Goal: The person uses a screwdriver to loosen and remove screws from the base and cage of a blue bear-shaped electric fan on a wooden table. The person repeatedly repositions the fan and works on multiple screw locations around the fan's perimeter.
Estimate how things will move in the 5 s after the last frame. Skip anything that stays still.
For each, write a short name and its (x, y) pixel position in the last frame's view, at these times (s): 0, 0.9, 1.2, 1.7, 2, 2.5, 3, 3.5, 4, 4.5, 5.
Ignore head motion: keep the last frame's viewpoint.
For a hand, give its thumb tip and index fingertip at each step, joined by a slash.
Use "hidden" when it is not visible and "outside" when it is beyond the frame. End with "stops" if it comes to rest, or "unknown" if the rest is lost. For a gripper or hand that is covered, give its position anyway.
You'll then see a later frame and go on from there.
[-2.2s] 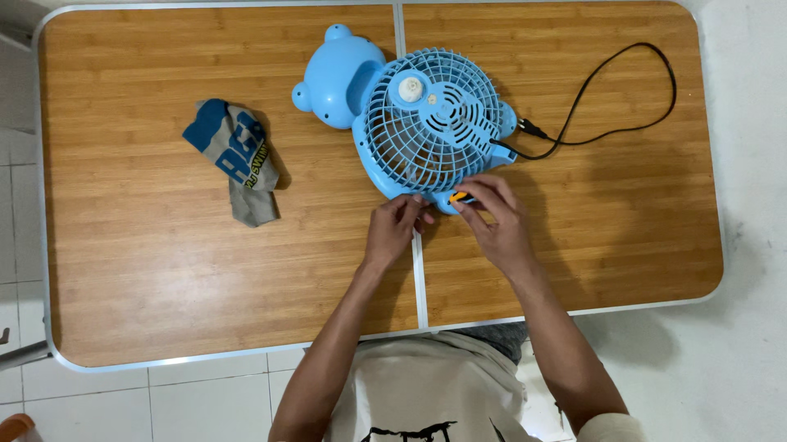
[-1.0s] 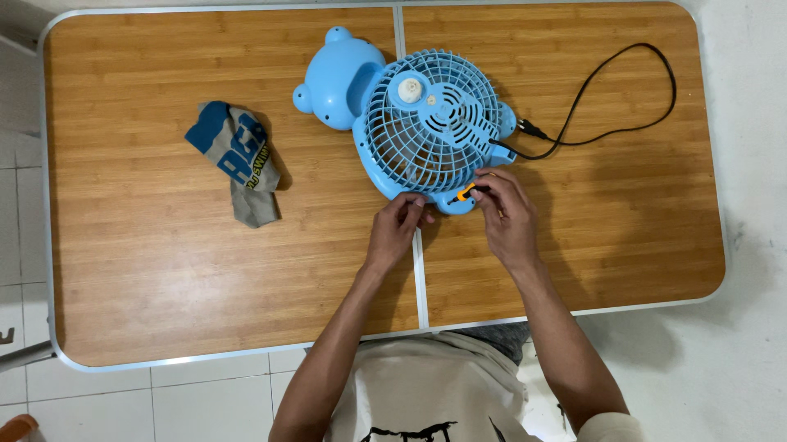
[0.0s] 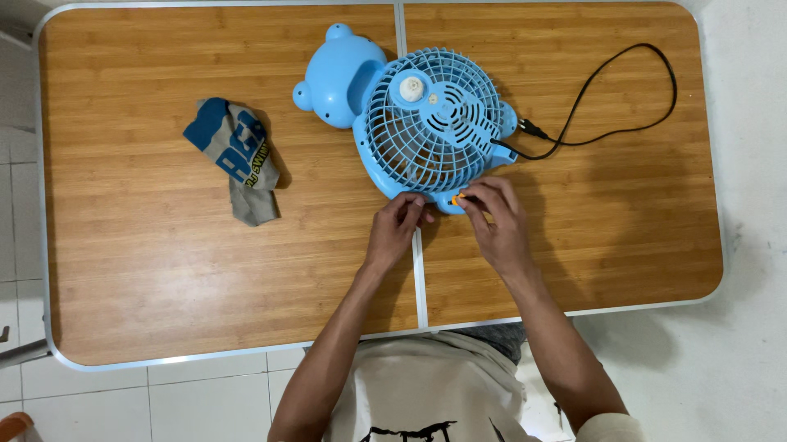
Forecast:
right hand: (460, 203)/(462, 190) (474, 194)/(478, 178) (464, 199)/(465, 184) (458, 205)/(454, 190) (463, 201)/(456, 184) (460, 203)/(460, 193) stops

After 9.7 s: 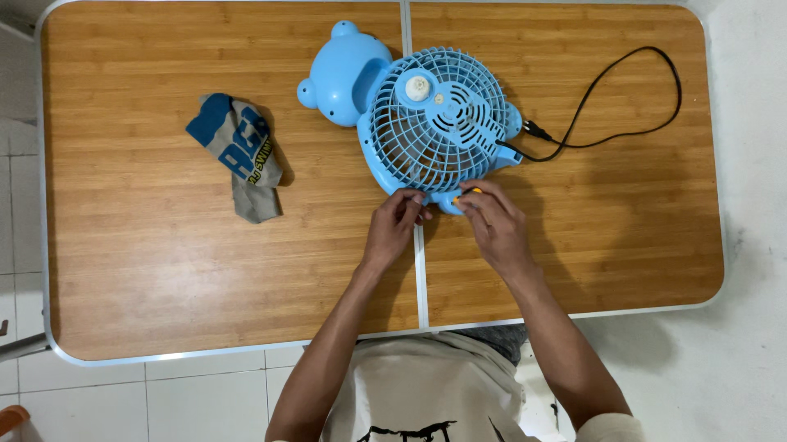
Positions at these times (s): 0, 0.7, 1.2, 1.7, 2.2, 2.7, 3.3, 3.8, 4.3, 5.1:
blue bear-shaped electric fan: (423, 117) (422, 116) (423, 118) (421, 117) (418, 117) (416, 116) (424, 111) (424, 98) (424, 93) (441, 94)
black and orange screwdriver: (466, 195) (460, 196) (464, 194) (468, 189) (471, 187) (511, 186) (516, 192) (503, 191) (486, 188) (445, 185)
left hand: (420, 199)/(426, 198) (419, 198)/(424, 196) (419, 199)/(423, 198) (416, 194)/(390, 161) (421, 201)/(398, 159) (474, 183)/(465, 144) (462, 177)/(472, 151) (436, 175)/(453, 149) (431, 170)/(446, 145) (438, 146)/(447, 116)
right hand: (461, 204)/(461, 197) (452, 211)/(457, 190) (462, 196)/(461, 181) (467, 196)/(477, 176) (476, 194)/(483, 174) (514, 190)/(533, 169) (518, 195)/(536, 176) (504, 196)/(522, 176) (487, 196)/(503, 176) (449, 197)/(460, 178)

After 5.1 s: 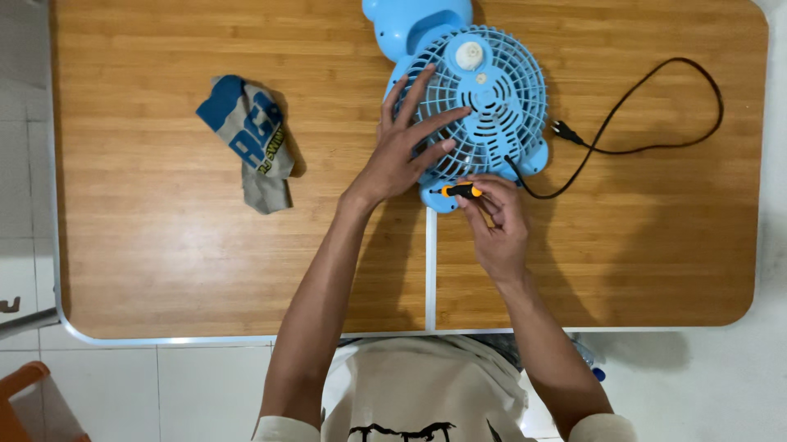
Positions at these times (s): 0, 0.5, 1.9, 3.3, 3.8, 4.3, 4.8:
black and orange screwdriver: (459, 190) (446, 190) (436, 196) (443, 193) (448, 209) (450, 205) (453, 202)
left hand: (455, 148)/(467, 118) (446, 147)/(462, 122) (444, 148)/(461, 124) (445, 146)/(451, 106) (436, 139)/(448, 106) (407, 220)/(408, 206) (414, 223)/(415, 212)
right hand: (461, 203)/(475, 184) (448, 201)/(456, 182) (431, 207)/(430, 190) (453, 198)/(447, 183) (459, 211)/(460, 193) (463, 206)/(464, 189) (467, 204)/(467, 187)

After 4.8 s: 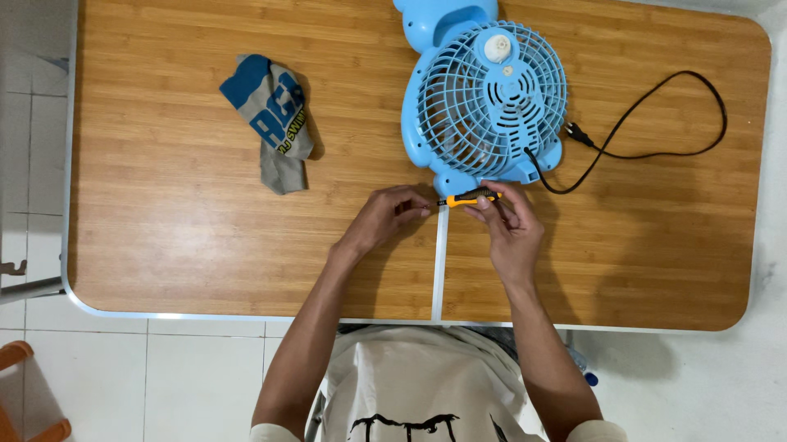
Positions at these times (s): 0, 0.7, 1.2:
black and orange screwdriver: (469, 198) (518, 201) (518, 198)
left hand: (427, 216)/(429, 206) (418, 219)/(420, 207) (407, 228)/(408, 218)
right hand: (482, 200)/(484, 183) (533, 207)/(539, 190) (534, 201)/(536, 187)

